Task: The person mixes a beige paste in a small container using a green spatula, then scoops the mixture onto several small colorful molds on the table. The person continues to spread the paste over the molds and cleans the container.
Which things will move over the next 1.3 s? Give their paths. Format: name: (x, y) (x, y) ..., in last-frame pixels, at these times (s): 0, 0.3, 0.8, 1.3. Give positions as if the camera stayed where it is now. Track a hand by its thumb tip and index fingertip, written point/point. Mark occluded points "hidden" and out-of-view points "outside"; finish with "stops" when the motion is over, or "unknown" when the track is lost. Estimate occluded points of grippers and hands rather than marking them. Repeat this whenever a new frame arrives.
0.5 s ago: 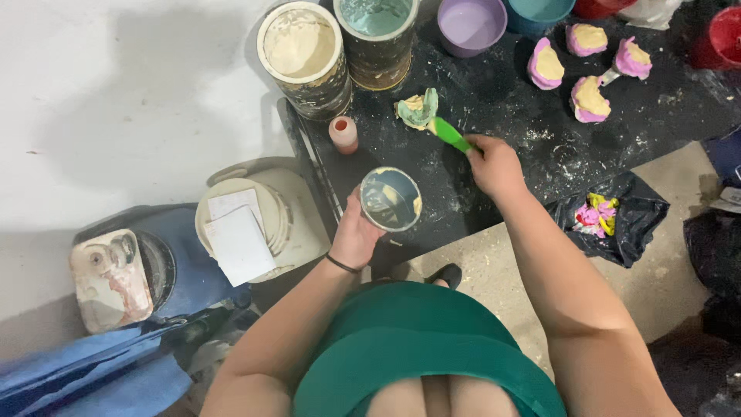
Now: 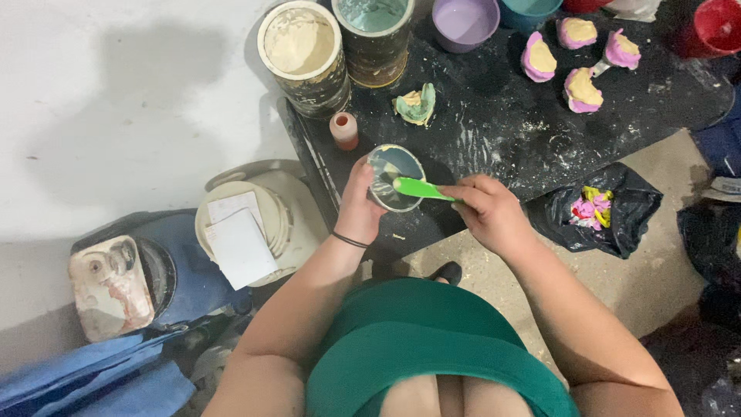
small gray mixing bowl: (395, 178) (384, 179) (382, 182) (392, 210)
green spatula: (421, 189) (439, 199) (411, 205) (421, 179)
left hand: (368, 165)/(376, 157) (375, 169)/(369, 145) (389, 180)/(377, 151) (387, 174)/(393, 176)
right hand: (453, 203)/(441, 191) (470, 216)/(458, 203) (439, 216)/(429, 207) (452, 182)/(437, 179)

